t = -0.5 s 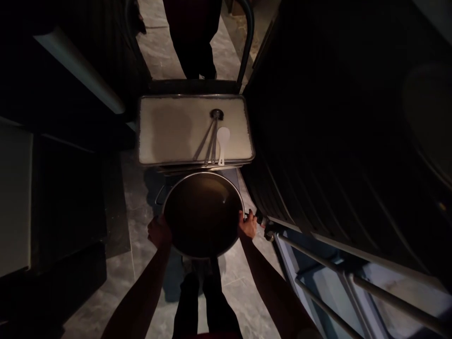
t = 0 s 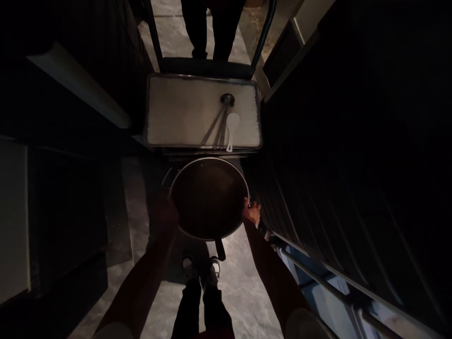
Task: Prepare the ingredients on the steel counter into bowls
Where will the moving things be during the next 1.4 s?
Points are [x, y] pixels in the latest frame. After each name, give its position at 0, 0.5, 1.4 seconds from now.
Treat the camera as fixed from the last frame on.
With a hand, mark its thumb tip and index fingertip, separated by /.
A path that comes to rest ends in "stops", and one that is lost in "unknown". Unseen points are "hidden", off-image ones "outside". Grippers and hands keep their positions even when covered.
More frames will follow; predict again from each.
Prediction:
large metal pot of soup: [209, 199] [198, 170] [195, 116]
platform trolley with metal handle: [205, 155] [196, 128] [193, 81]
right hand: [246, 198]/[250, 200] [237, 171]/[242, 174] [229, 111]/[232, 117]

